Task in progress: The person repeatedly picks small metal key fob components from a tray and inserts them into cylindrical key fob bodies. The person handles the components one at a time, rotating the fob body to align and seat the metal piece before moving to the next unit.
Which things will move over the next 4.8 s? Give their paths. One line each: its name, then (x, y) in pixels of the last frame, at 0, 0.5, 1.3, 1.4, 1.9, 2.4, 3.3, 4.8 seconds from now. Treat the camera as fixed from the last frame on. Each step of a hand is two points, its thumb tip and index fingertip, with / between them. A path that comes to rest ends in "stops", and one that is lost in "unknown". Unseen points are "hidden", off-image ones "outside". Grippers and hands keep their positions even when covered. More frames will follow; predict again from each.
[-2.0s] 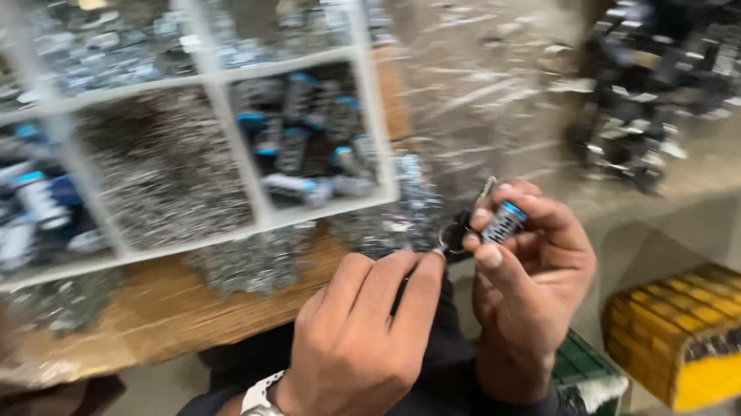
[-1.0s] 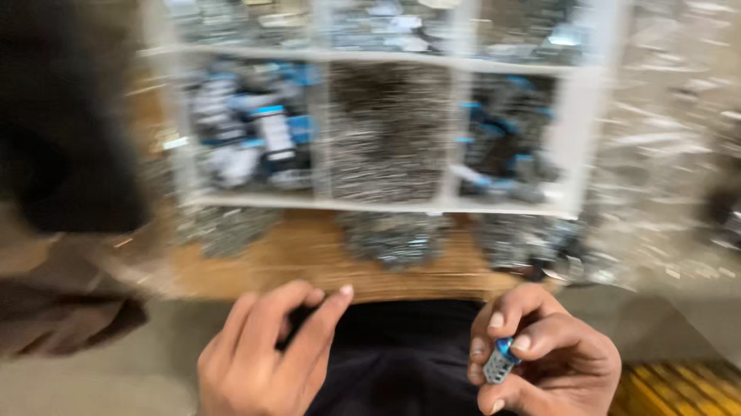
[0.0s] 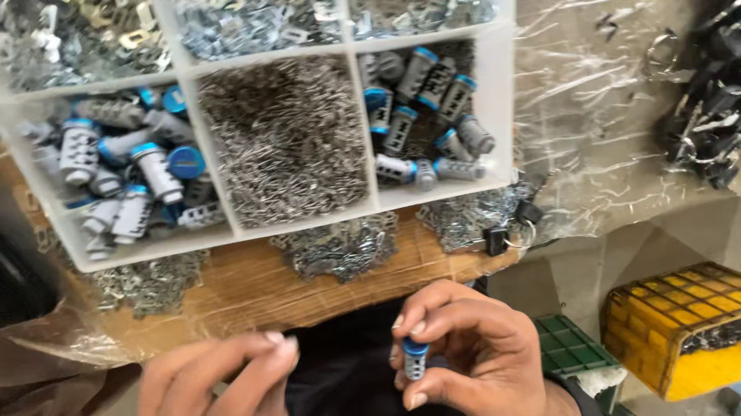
grey lock cylinder with blue cap: (415, 358) (435, 331) (482, 334) (481, 347) (421, 341) (380, 398) (368, 359) (380, 366)
left hand: (307, 346)/(314, 338) (425, 357)/(428, 344) (424, 284)/(412, 237) (415, 295)/(409, 253) (422, 350)/(411, 343) (369, 396)/(360, 377) (275, 304)/(233, 269) (306, 348)/(283, 338)
right hand: (413, 382)/(419, 332) (434, 378)/(440, 326) (484, 373)/(490, 316) (479, 376)/(485, 320) (419, 373)/(425, 325) (380, 400)/(373, 373) (373, 381)/(373, 337) (392, 397)/(381, 347)

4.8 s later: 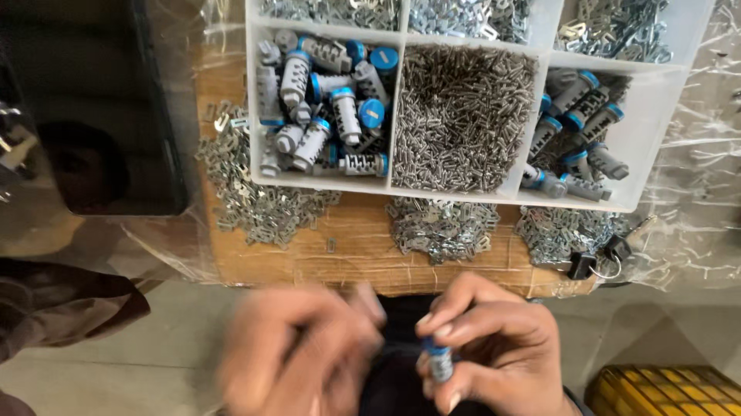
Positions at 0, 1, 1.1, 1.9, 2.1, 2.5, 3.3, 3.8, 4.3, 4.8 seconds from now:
grey lock cylinder with blue cap: (439, 359) (462, 404) (460, 408) (457, 351) (436, 358) (448, 354) (468, 346) (493, 358) (555, 402) (640, 364)
left hand: (376, 322)/(366, 306) (459, 382)/(432, 337) (449, 391)/(455, 344) (449, 376)/(463, 362) (434, 391)/(445, 373) (426, 403)/(432, 385) (440, 355)/(447, 350) (506, 378)/(513, 371) outside/(535, 385) (456, 387)/(461, 363)
right hand: (444, 391)/(443, 342) (460, 404)/(464, 376) outside/(467, 388) (451, 380)/(462, 331) (439, 385)/(449, 337) outside/(447, 398) (464, 378)/(476, 326) (492, 400)/(504, 344) outside/(565, 386) outside/(494, 402)

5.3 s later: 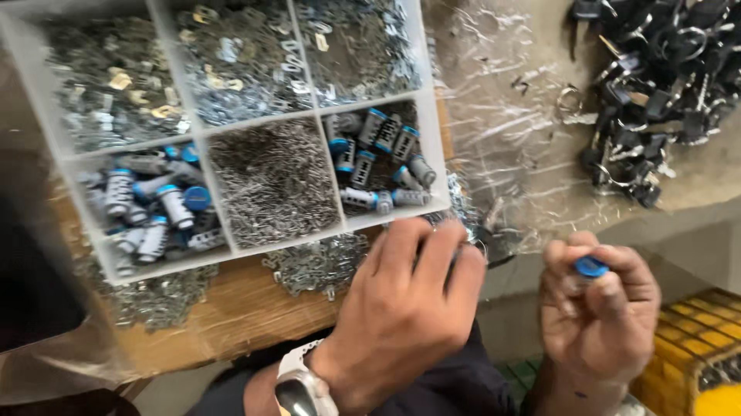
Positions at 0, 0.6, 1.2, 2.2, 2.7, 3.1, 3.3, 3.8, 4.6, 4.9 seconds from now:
grey lock cylinder with blue cap: (591, 269) (334, 380) hidden hidden hidden hidden hidden hidden hidden hidden
black-headed keys on a ring: (486, 245) (279, 395) hidden hidden hidden hidden hidden hidden hidden hidden
grey lock cylinder with blue cap: (421, 170) (421, 170) (421, 170) (418, 144) (416, 129) (304, 139) (321, 147) (325, 157) (315, 154) (310, 145)
left hand: (460, 275)/(459, 253) (274, 395)/(272, 373) (314, 389)/(295, 362) (292, 182)/(272, 155) (285, 180)/(261, 149) (272, 175)/(257, 148) (282, 171)/(262, 148) (294, 151)/(272, 142) (292, 154)/(267, 146) (295, 161)/(256, 142)
right hand: (604, 290)/(594, 267) (350, 384)/(343, 364) (408, 333)/(405, 296) (438, 186)/(404, 130) (417, 145)/(416, 105) (324, 150)/(308, 110) (327, 179)/(317, 121) (336, 176)/(334, 136) (331, 172)/(322, 138) (330, 170)/(318, 128)

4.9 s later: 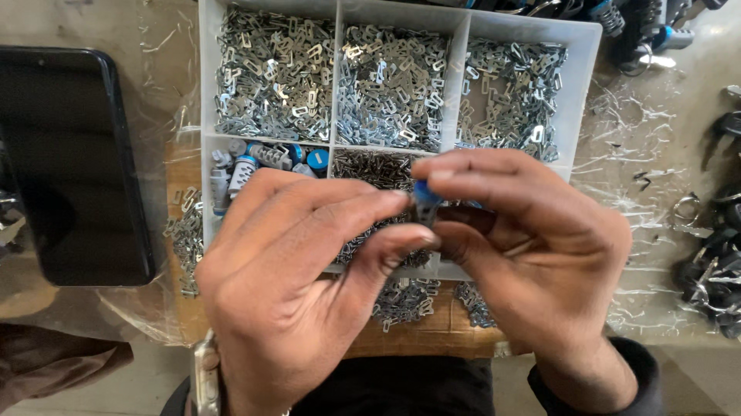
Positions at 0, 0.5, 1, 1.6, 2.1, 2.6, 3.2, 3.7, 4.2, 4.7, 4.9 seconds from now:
grey lock cylinder with blue cap: (426, 200) (432, 204) (416, 216) (416, 224) (440, 193) (425, 223) (446, 192) (439, 219) (437, 230) (441, 196) (441, 197)
left hand: (417, 219)/(390, 193) (413, 215)/(397, 199) (404, 225)/(383, 218) (399, 239)/(376, 229) (386, 212)/(382, 188) (425, 236)/(394, 223) (397, 223)/(378, 207) (414, 226)/(390, 225) (415, 230)/(387, 223) (396, 204)/(381, 189) (396, 221)/(378, 209)
right hand: (432, 226)/(441, 186) (435, 226)/(451, 176) (425, 230)/(432, 213) (427, 232)/(434, 209) (444, 215)/(457, 161) (431, 242)/(438, 216) (444, 219)/(465, 165) (424, 239)/(452, 216) (426, 241)/(453, 214) (441, 214)/(462, 171) (441, 215)/(460, 173)

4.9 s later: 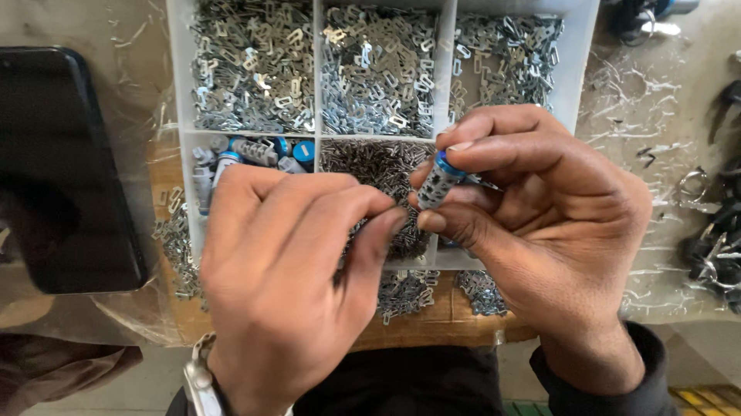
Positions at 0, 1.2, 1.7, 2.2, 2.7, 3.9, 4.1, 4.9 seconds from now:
grey lock cylinder with blue cap: (439, 181) (490, 257) outside outside (501, 403) (600, 346) (483, 405) (403, 391)
left hand: (392, 209)/(372, 198) (299, 213)/(287, 183) (659, 98)/(659, 84) (700, 90)/(664, 96) (320, 360)/(321, 349) (330, 368)/(348, 350) (340, 357)/(377, 329) outside/(399, 408)
right hand: (439, 200)/(457, 155) (513, 340)/(546, 270) outside/(479, 415) outside/(476, 411) outside/(524, 396) (567, 377)/(627, 337) outside/(507, 389) outside/(407, 386)

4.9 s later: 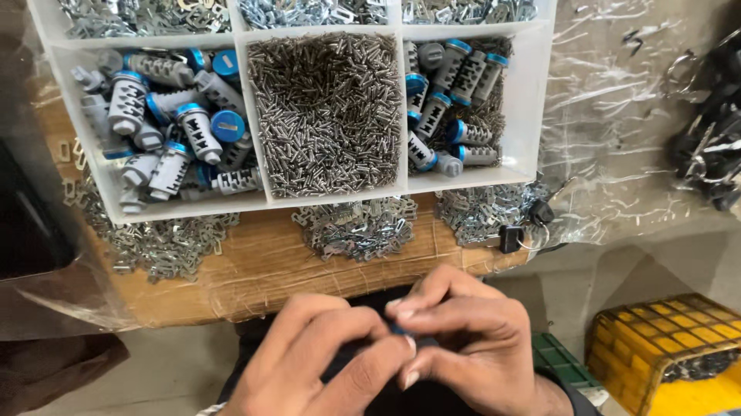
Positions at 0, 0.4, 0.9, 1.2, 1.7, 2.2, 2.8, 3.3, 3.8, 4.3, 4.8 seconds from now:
grey lock cylinder with blue cap: (401, 333) (454, 345) (414, 333) (407, 318) (477, 337) (446, 338) (414, 326) (372, 343) (374, 348) (377, 331) (398, 322)
left hand: (381, 371)/(399, 347) (380, 306)/(383, 283) (337, 310)/(341, 305) (415, 346)/(424, 328) (436, 284)/(418, 233) (359, 309)/(371, 292) (412, 338)/(414, 326) (274, 298)/(245, 269) (287, 304)/(256, 262) (300, 331)/(306, 299) (266, 324)/(278, 307)
right hand: (406, 373)/(404, 328) (447, 378)/(453, 324) (414, 363)/(423, 307) (409, 356)/(413, 312) (474, 372)/(485, 318) (443, 369)/(455, 316) (412, 361)/(417, 307) (374, 374)/(373, 324) (376, 370)/(375, 323) (377, 361)/(378, 306) (395, 352)/(403, 299)

